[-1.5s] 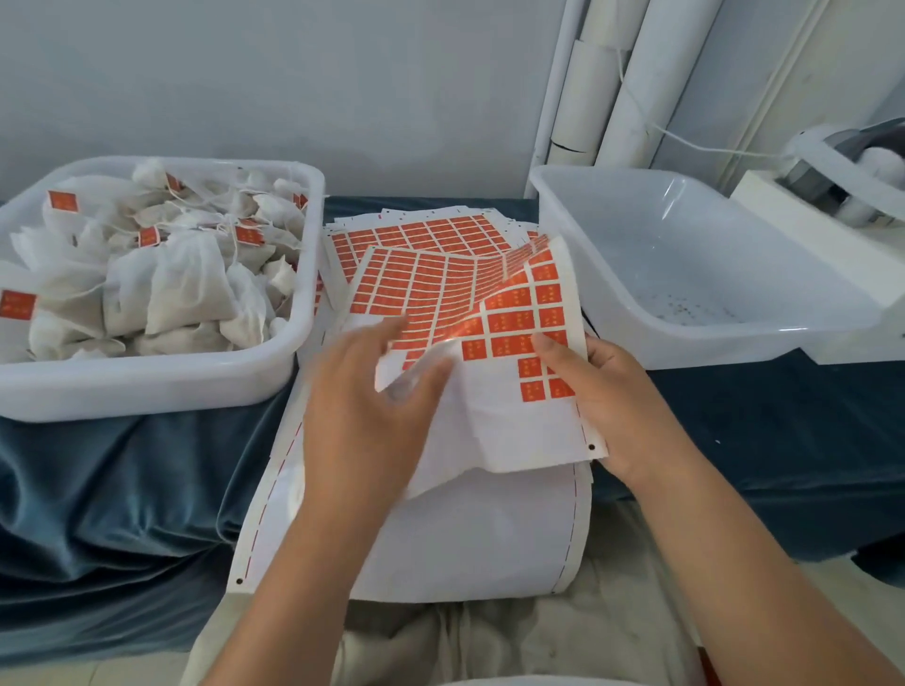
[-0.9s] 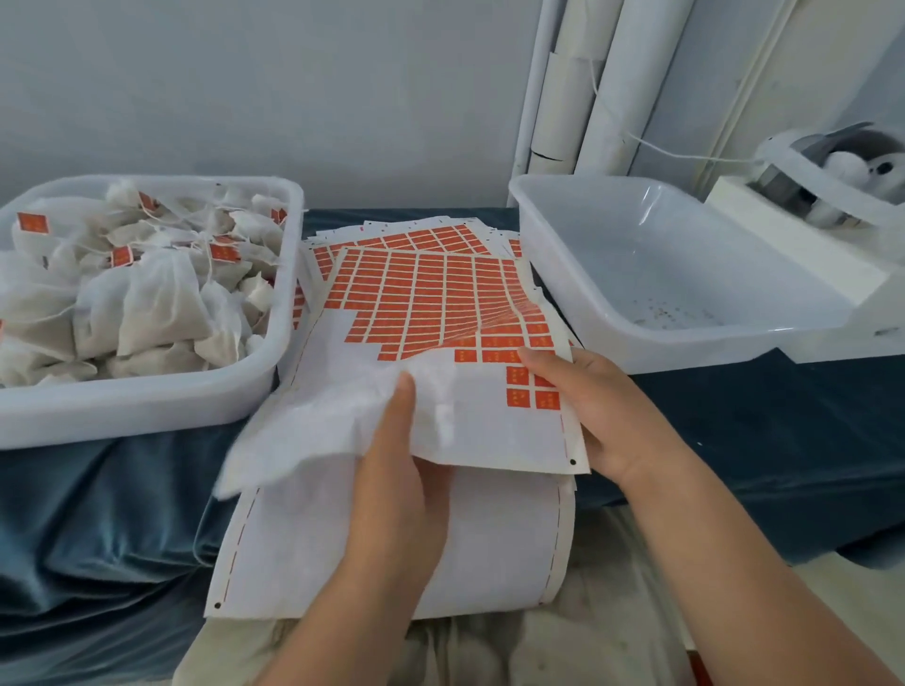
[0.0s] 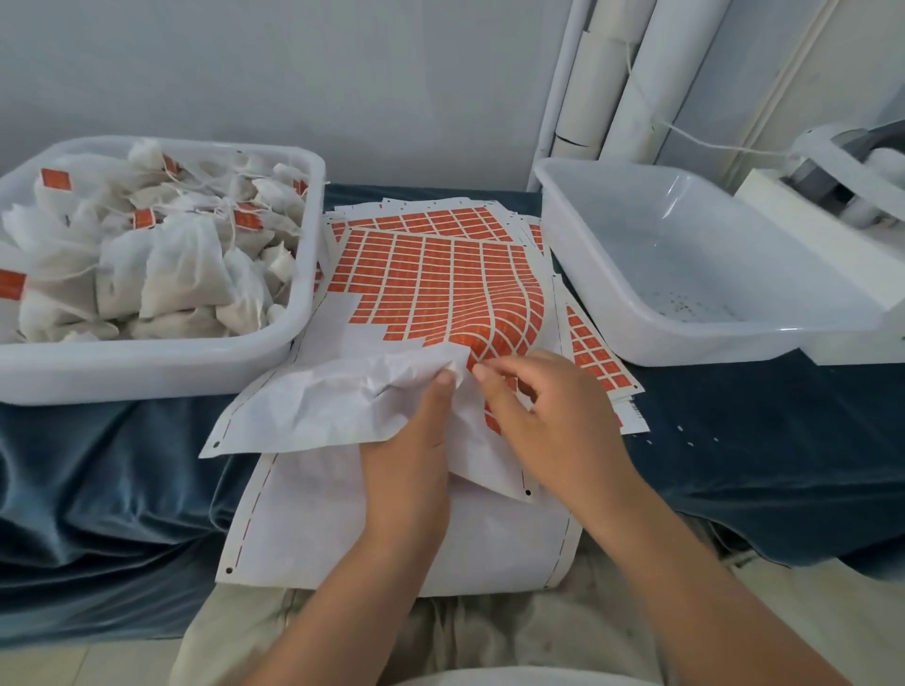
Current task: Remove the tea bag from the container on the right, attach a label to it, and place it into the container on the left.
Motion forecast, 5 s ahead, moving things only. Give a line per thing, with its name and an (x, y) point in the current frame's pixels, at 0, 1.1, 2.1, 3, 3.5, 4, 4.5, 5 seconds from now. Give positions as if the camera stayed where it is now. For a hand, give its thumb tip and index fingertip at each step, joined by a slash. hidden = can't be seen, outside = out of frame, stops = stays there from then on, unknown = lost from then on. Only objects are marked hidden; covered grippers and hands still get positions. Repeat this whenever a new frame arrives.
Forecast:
sheet of orange labels: (403, 354) (404, 356) (416, 330) (418, 339) stops
white tea bag: hidden hidden (623, 392) (527, 453) (523, 448) (532, 413) (519, 437) (475, 496)
small orange label: hidden (500, 367) (606, 286) (486, 341) (452, 327) (430, 327) (475, 350) (502, 383)
left hand: (447, 368)/(418, 343) (465, 390)/(423, 351) (450, 358)/(433, 324) (466, 345)/(482, 339) (426, 336)/(444, 329) (403, 329)/(422, 328) (451, 351)/(476, 350) (490, 379)/(503, 404)
right hand: (480, 366)/(478, 377) (495, 378)/(518, 416) (631, 286)/(616, 308) (516, 338)/(495, 349) (510, 339)/(481, 334) (513, 334)/(521, 266) (515, 366)/(507, 333) (511, 350)/(492, 331)

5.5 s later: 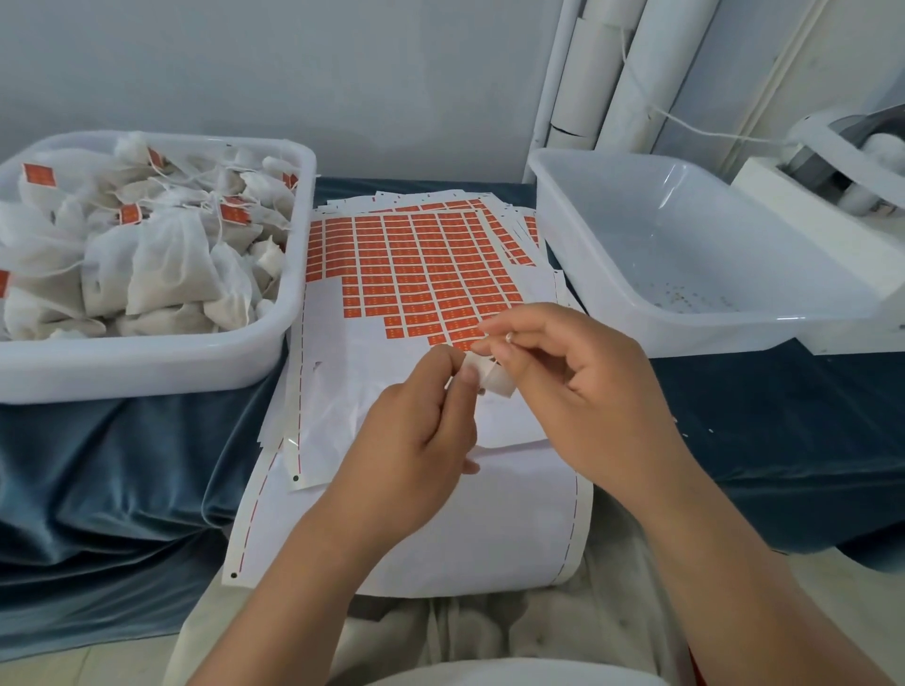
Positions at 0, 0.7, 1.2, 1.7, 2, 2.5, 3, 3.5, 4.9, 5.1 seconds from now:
white tea bag: (445, 486) (416, 482) (408, 491) (418, 488) (419, 491) (417, 480) (429, 478) (448, 456) (501, 384) (504, 378)
small orange label: (489, 373) (485, 373) (491, 390) (490, 384) (493, 390) (475, 368) (473, 366) (472, 356) (497, 319) (499, 316)
left hand: (474, 367)/(488, 395) (459, 360)/(482, 404) (479, 371)/(497, 397) (480, 376)/(488, 379) (485, 392)/(492, 388) (453, 352)/(472, 359) (451, 352)/(475, 364) (456, 343)/(476, 352) (486, 336)/(499, 313) (490, 340)/(503, 316)
right hand: (492, 344)/(483, 325) (493, 340)/(474, 322) (492, 348)/(474, 340) (491, 343)/(472, 334) (488, 350)/(462, 343) (479, 351)/(460, 329) (480, 354)/(470, 322) (482, 344)/(470, 323) (520, 320)/(503, 303) (513, 314)/(504, 298)

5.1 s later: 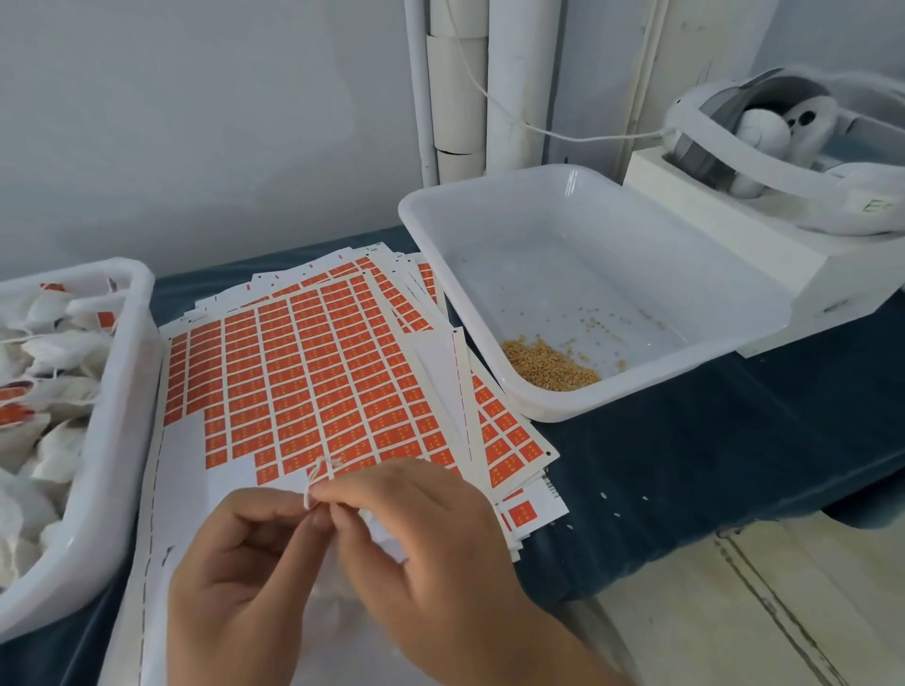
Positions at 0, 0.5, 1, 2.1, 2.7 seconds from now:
white tea bag: (332, 597) (333, 574) (330, 581) (306, 632) outside
small orange label: (321, 502) (330, 508) (337, 494) (338, 472) hidden
left hand: (324, 527)/(323, 504) (323, 530)/(325, 497) (316, 498)/(337, 482) (328, 471)/(347, 485) outside
right hand: (333, 501)/(326, 473) (347, 496)/(329, 476) (350, 489)/(337, 455) (359, 468)/(347, 444) (344, 496)/(323, 495)

